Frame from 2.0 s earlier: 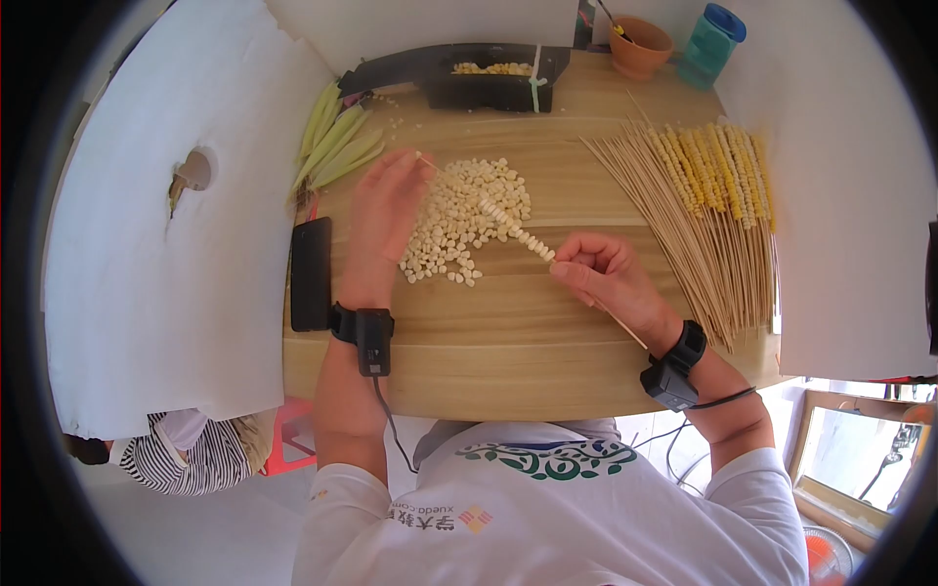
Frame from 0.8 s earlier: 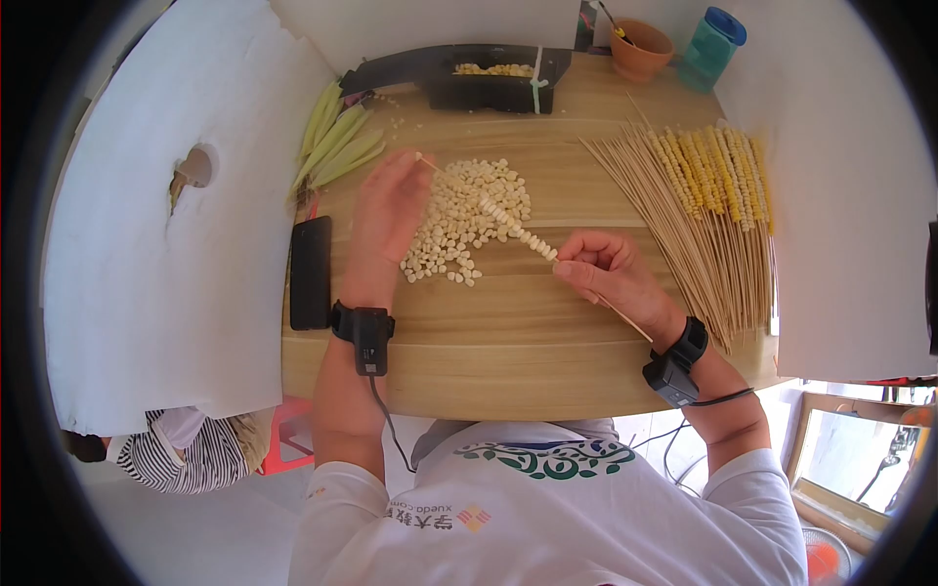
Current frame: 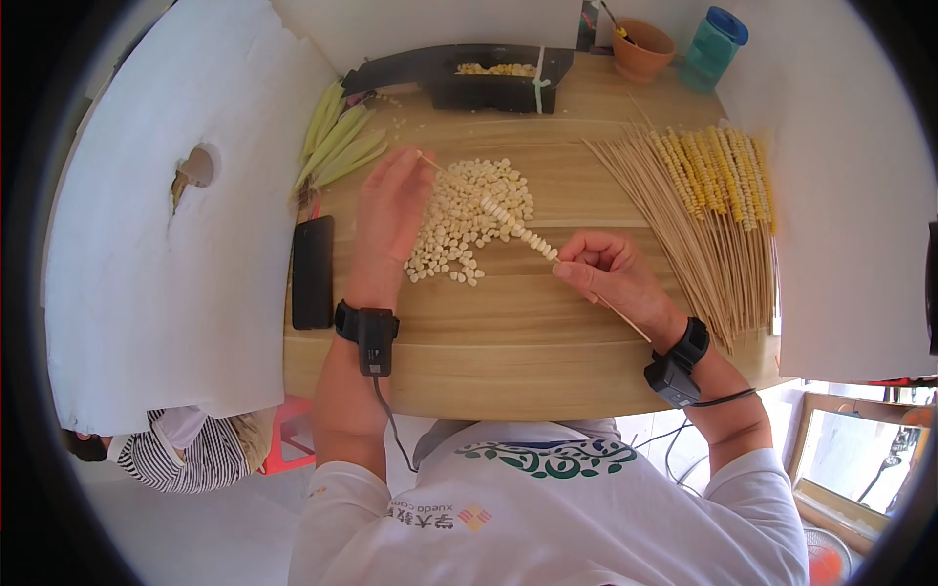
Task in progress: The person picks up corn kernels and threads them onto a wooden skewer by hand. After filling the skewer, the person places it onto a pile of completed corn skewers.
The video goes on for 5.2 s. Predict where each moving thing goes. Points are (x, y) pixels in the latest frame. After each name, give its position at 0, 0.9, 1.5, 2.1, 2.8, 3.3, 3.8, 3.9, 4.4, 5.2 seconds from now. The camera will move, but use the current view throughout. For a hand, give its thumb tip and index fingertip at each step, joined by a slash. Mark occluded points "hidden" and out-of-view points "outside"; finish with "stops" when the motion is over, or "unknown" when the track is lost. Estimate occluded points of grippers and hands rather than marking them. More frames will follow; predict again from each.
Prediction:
wooden skewer with white corn kernels: (533, 242) (534, 241) (536, 239) (535, 227) (537, 228) (529, 241) (551, 222) (551, 222) (547, 226) (552, 238)
left hand: (405, 157)/(412, 145) (410, 158)/(418, 148) (413, 160)/(424, 154) (478, 181)/(486, 176) (483, 184)/(491, 179) (448, 239)/(457, 233) (375, 350)/(392, 370) (383, 349)/(395, 369) (398, 338)/(401, 326) (423, 235)/(422, 229)
right hand: (562, 269)/(562, 273) (560, 267)/(563, 273) (563, 266)/(565, 271) (563, 260)/(563, 265) (559, 264)/(563, 265) (551, 274)/(556, 276) (570, 247)/(573, 259) (570, 248)/(573, 261) (570, 258)/(573, 267) (568, 263)/(570, 271)

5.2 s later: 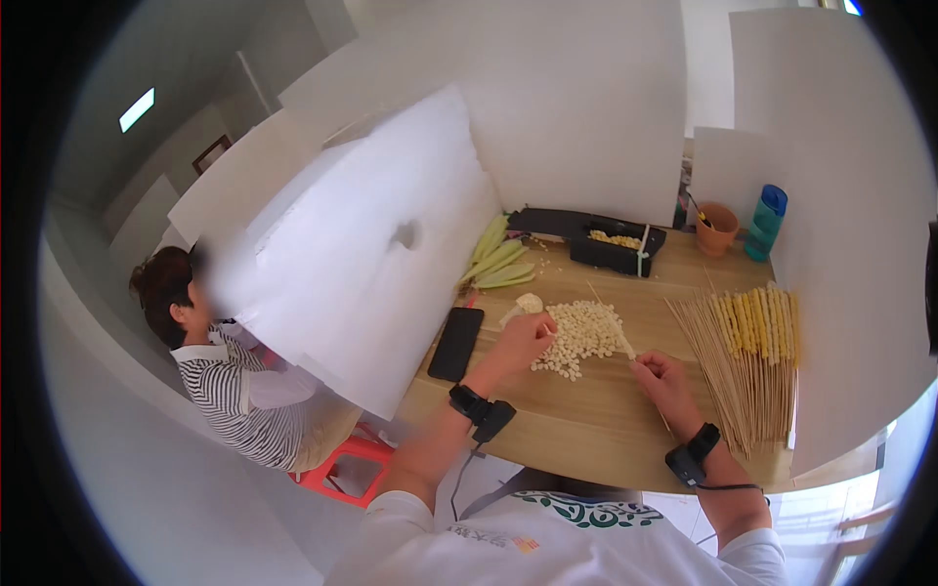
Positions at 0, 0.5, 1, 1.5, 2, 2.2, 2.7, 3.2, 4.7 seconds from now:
wooden skewer with white corn kernels: (629, 350) (629, 344) (627, 346) (629, 342) (627, 342) (627, 342) (628, 340) (591, 342) (516, 343)
left hand: (551, 337)/(550, 333) (594, 306)/(602, 306) (596, 307)/(599, 308) (594, 304)/(601, 301) (596, 308)/(603, 302) (593, 305)/(602, 299) (594, 309)/(601, 306) (600, 356)/(610, 357) (527, 360)/(535, 364)
right hand: (635, 367)/(636, 373) (640, 361)/(638, 369) (638, 365)/(637, 371) (640, 363)/(638, 368) (640, 363)/(636, 368) (642, 363)/(635, 369) (644, 360)/(633, 370) (610, 362)/(602, 373) unknown

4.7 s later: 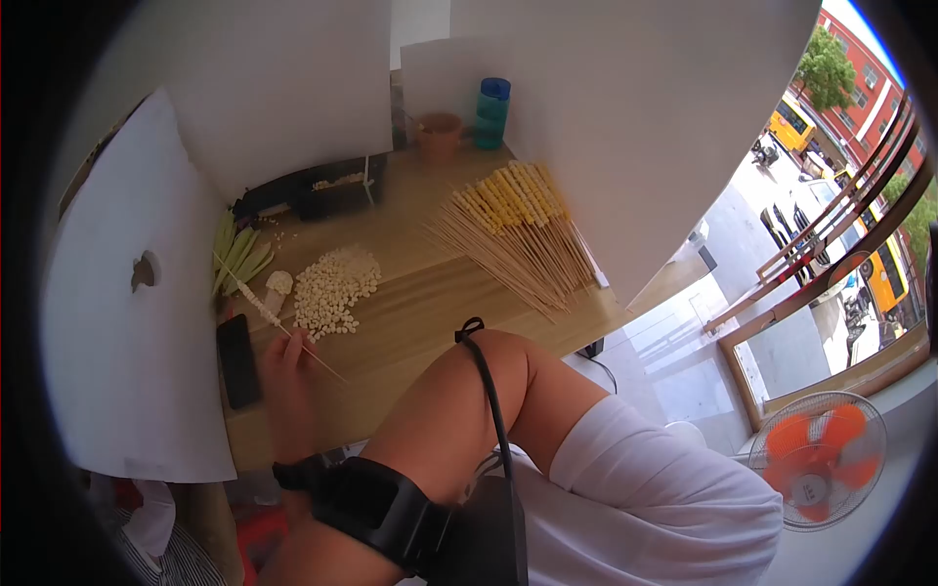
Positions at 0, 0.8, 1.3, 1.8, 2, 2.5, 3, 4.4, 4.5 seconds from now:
wooden skewer with white corn kernels: (278, 324) (289, 312) (287, 302) (283, 304) (274, 290) (288, 270) (291, 267) (360, 256) (363, 258)
left hand: (297, 334)/(307, 335) (306, 324)/(313, 319) (300, 318)/(308, 314) (298, 314)/(307, 311) (298, 310)/(311, 308) (314, 297)/(327, 297) (322, 285)/(335, 285) (308, 232)/(317, 229) (319, 232)/(327, 227)

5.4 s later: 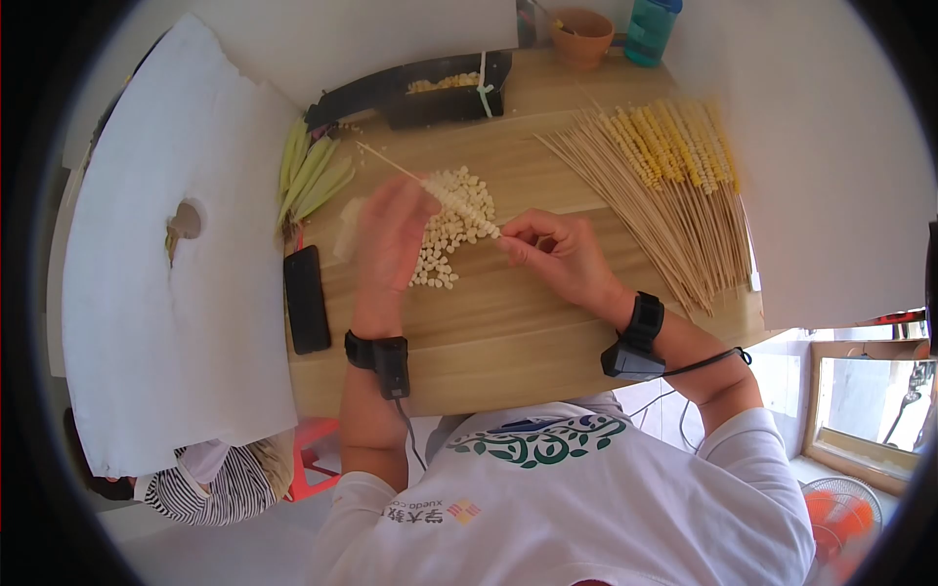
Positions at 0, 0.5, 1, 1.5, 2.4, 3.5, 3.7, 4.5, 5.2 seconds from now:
wooden skewer with white corn kernels: (472, 217) (469, 219) (473, 218) (475, 223) (509, 203) (475, 230) stops
left hand: (407, 187)/(418, 177) (409, 189)/(415, 177) (416, 188)/(418, 179) (420, 188)/(424, 182) (429, 215)/(425, 210) (353, 182)/(358, 176) (354, 182)/(359, 176) (357, 182)/(361, 177) (361, 183)/(366, 176)
right hand: (507, 243)/(506, 241) (502, 246)/(503, 248) (503, 245)/(505, 246) (504, 246)/(505, 249) (523, 218)/(523, 223) (506, 247)/(508, 252) unknown

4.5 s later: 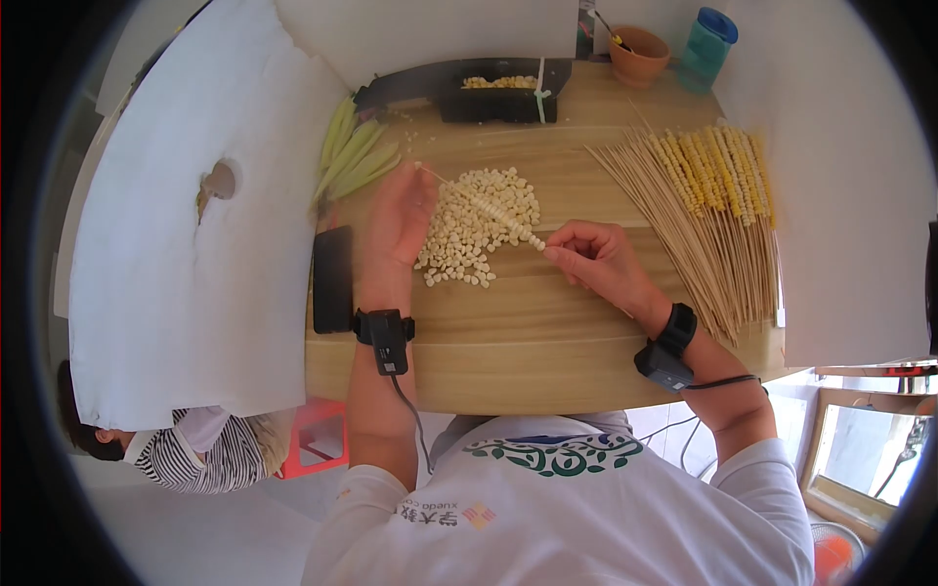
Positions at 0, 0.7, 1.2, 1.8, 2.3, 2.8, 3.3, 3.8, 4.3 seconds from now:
left hand: (406, 167)/(410, 163) (411, 168)/(416, 163) (417, 170)/(420, 164) (399, 162)/(411, 156) (404, 165)/(416, 158) (439, 170)/(450, 169) (464, 177)/(473, 174) (462, 178)/(475, 168) (456, 174)/(470, 167)

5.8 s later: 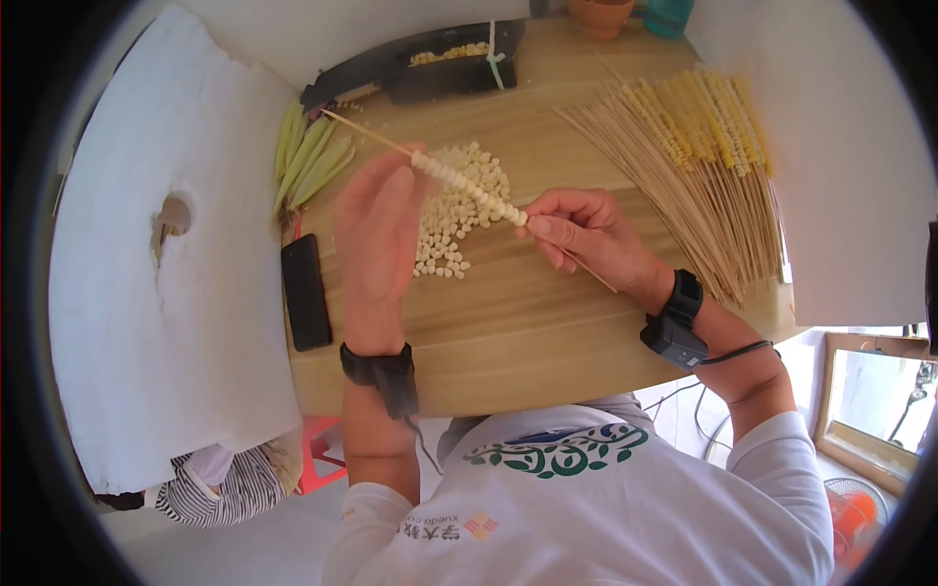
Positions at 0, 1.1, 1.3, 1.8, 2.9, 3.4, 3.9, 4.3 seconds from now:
wooden skewer with white corn kernels: (479, 195) (479, 198) (480, 198) (486, 194) (534, 181) (489, 206) (489, 212) (491, 219)
left hand: (395, 173)/(407, 146) (403, 173)/(405, 157) (405, 174)/(407, 161) (402, 167)/(411, 155) (447, 192)/(442, 188) (361, 162)/(367, 150) (351, 166)/(357, 162) (354, 167)/(358, 161)
right hand: (536, 224)/(521, 235) (534, 228)/(523, 235) (531, 228)/(526, 233) (532, 221)/(526, 225) (546, 193)/(541, 200) (526, 229)/(526, 234) (525, 236)/(525, 238) (522, 238)/(522, 243)

